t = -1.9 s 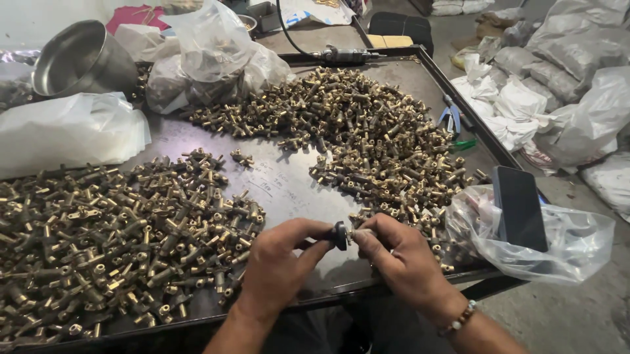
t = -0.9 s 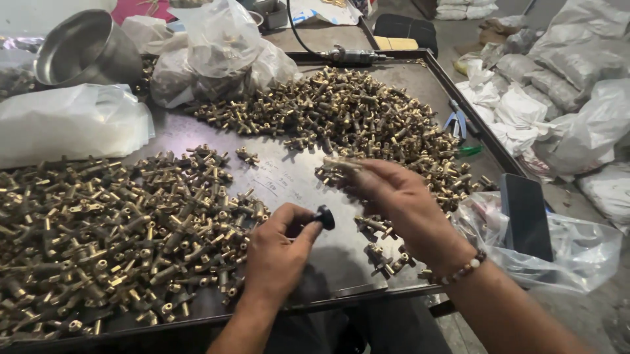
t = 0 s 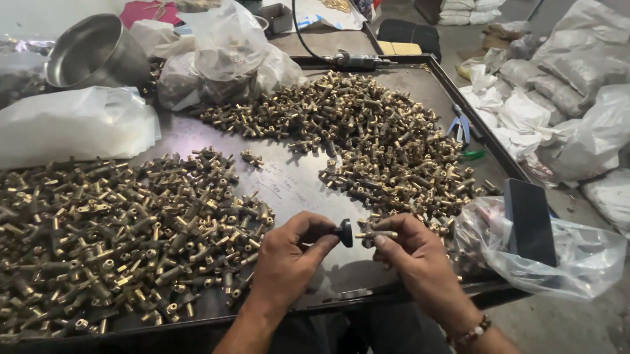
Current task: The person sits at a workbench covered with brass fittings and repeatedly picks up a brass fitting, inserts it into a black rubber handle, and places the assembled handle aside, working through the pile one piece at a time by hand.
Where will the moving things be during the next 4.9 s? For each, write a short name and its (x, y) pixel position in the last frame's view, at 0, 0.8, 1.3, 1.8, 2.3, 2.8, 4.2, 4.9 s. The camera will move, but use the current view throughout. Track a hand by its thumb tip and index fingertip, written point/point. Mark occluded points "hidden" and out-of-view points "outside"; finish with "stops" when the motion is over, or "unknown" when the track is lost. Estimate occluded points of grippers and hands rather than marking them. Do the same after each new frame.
black round knob handle: (344, 233) (346, 244) (341, 250) (354, 244) (333, 232) (338, 229) (352, 243) (337, 240)
brass fitting: (374, 234) (368, 245) (361, 251) (368, 244) hidden hidden hidden hidden
brass fitting: hidden hidden hidden hidden hidden (372, 225) (381, 241) hidden
left hand: (335, 240)/(332, 230) (338, 250)/(335, 240) (330, 246)/(335, 242) (343, 253)/(342, 240) (327, 239)/(322, 230) (332, 238)/(330, 233) (343, 253)/(342, 241) (329, 248)/(326, 237)
right hand: (377, 241)/(376, 232) (373, 250)/(369, 241) (360, 265)/(358, 249) (373, 244)/(367, 250) (375, 193)/(368, 160) (376, 234)/(381, 224) (390, 245)/(382, 246) (405, 235)/(401, 220)

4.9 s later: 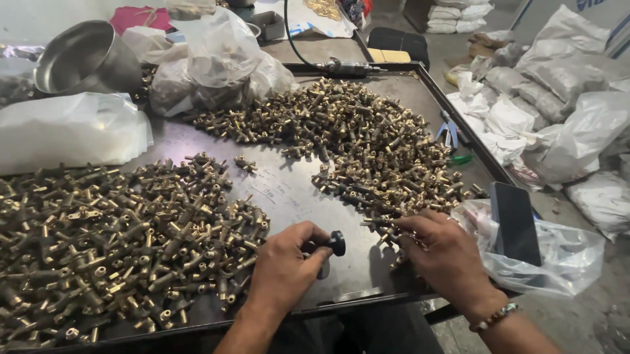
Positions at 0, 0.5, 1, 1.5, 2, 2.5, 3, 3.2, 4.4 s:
black round knob handle: (336, 243) (339, 244) (347, 240) (352, 246) (344, 255) (353, 252) (345, 245) (345, 248) (338, 240)
brass fitting: hidden (402, 262) (373, 240) (369, 248) (359, 256) (368, 255) (364, 201) hidden hidden
left hand: (328, 251)/(326, 240) (330, 253)/(327, 240) (337, 247)/(333, 239) (341, 253)/(340, 241) (333, 249)/(337, 241) (342, 259)/(343, 249) (337, 252)/(336, 243) (336, 256)/(334, 243) (330, 249)/(328, 238)
right hand: (403, 237)/(398, 222) (401, 272)/(396, 257) (382, 244)/(379, 235) (383, 246)/(375, 245) (365, 270)/(366, 259) (372, 250)/(366, 249) (397, 218)/(388, 204) (364, 226)/(372, 172) (367, 243)/(368, 239)

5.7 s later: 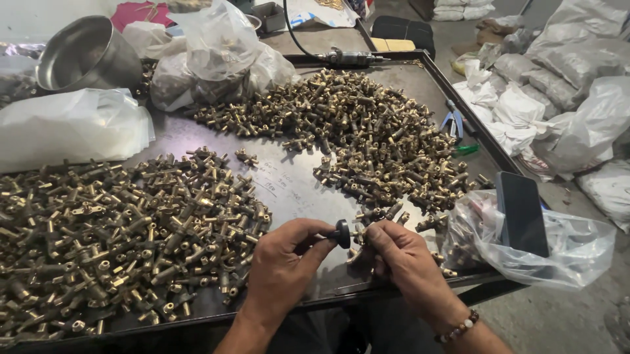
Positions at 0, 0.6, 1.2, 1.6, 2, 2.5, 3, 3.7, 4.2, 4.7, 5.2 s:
black round knob handle: (342, 234) (337, 244) (347, 244) (356, 261) (348, 282) (357, 273) (366, 283) (370, 299) (339, 295) (351, 229) (357, 220)
brass fitting: (362, 235) (354, 245) (362, 242) (370, 259) (364, 281) (372, 272) (377, 280) (383, 298) hidden hidden hidden
brass fitting: hidden hidden hidden hidden hidden hidden hidden hidden (367, 251) (371, 207) (369, 216)
left hand: (333, 242)/(332, 231) (325, 238)/(329, 236) (335, 252)/(336, 242) (344, 276)/(344, 259) (332, 291)/(333, 281) (345, 284)/(344, 272) (350, 291)/(351, 277) (352, 313)/(352, 295) (328, 308)/(324, 294) (342, 237)/(339, 230) (349, 228)/(347, 220)
right hand: (372, 230)/(362, 245) (356, 252)/(349, 244) (369, 235)/(365, 260) (377, 258)/(371, 268) (372, 295)/(370, 280) (374, 269)/(367, 280) (383, 276)/(379, 288) (397, 292)/(390, 304) (367, 255)/(351, 233) (366, 225)/(362, 201) (384, 206)/(375, 212)

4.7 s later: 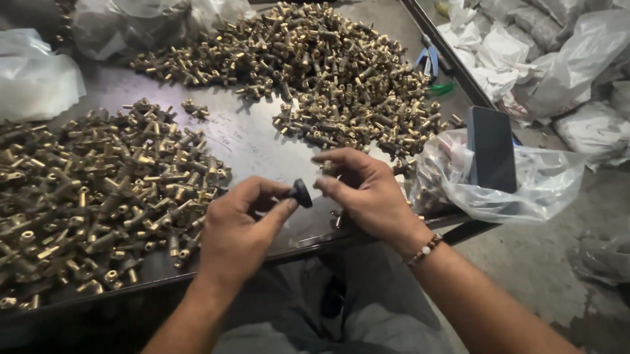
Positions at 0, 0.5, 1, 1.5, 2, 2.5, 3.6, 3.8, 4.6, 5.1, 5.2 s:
black round knob handle: (300, 193) (309, 183) (304, 180) (302, 179) (301, 179) (299, 192) (301, 188) (297, 188) (294, 173) (308, 183) (307, 183)
brass fitting: (330, 169) (328, 178) (324, 182) (320, 183) (323, 183) (314, 192) (221, 103) (217, 126) stops
brass fitting: hidden hidden hidden hidden hidden hidden hidden (339, 214) (333, 170) (333, 175) (336, 170)
left hand: (291, 203)/(287, 195) (300, 192)/(298, 184) (297, 190)/(294, 181) (294, 189)/(293, 177) (293, 188)/(293, 178) (285, 191)/(291, 188) (285, 202)/(288, 193) (290, 196)/(284, 187) (287, 183)/(282, 176) (298, 194)/(297, 181) (299, 194)/(297, 183)
right hand: (318, 188)/(314, 161) (338, 166)/(331, 173) (334, 170)/(324, 182) (332, 178)/(318, 180) (330, 180)/(318, 181) (318, 195)/(309, 180) (274, 186)/(284, 114) (336, 216)/(326, 194) (343, 177)/(347, 169) (346, 176)/(337, 172) (351, 170)/(341, 170)

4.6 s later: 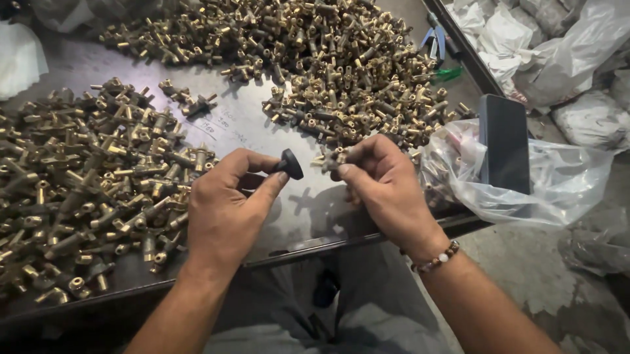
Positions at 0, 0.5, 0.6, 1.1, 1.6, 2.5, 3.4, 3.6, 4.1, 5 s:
black round knob handle: (289, 164) (305, 177) (304, 176) (309, 181) (318, 192) (298, 178) (295, 171) (294, 167) (300, 172) (309, 181)
brass fitting: (333, 160) (333, 167) (337, 161) (330, 178) (336, 191) (301, 124) hidden hidden hidden hidden
brass fitting: hidden hidden hidden hidden hidden hidden (325, 163) (330, 169) (328, 178) (327, 180)
left hand: (281, 175)/(276, 168) (293, 189)/(293, 175) (295, 189)/(292, 176) (296, 191)/(295, 179) (305, 198)/(308, 184) (286, 188)/(279, 180) (287, 183)/(281, 175) (285, 180)/(280, 167) (290, 185)/(287, 170) (295, 191)/(294, 176)
right hand: (344, 169)/(349, 160) (348, 168)/(338, 163) (354, 162)/(342, 161) (335, 181)/(323, 173) (339, 172)/(336, 181) (324, 148)/(327, 128) (330, 177)/(331, 164) (331, 175)/(332, 155) (335, 165)/(326, 183) (333, 164)/(326, 187)

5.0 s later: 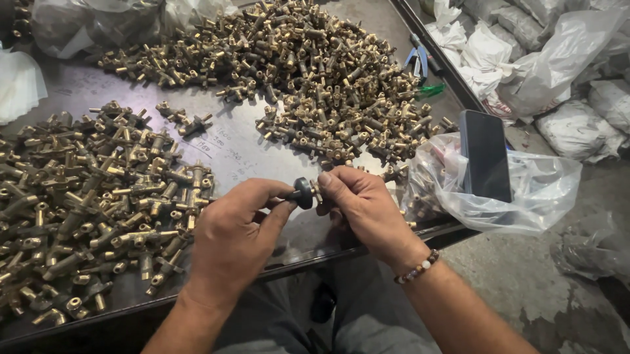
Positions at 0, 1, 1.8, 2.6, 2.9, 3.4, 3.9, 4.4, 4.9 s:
right hand: (325, 177)/(320, 199) (314, 196)/(308, 195) (325, 180)/(320, 197) (319, 191)/(308, 186) (319, 188)/(318, 209) (320, 187)/(316, 203) (324, 189)/(318, 203) (319, 200)/(312, 206) (316, 196)/(311, 194)

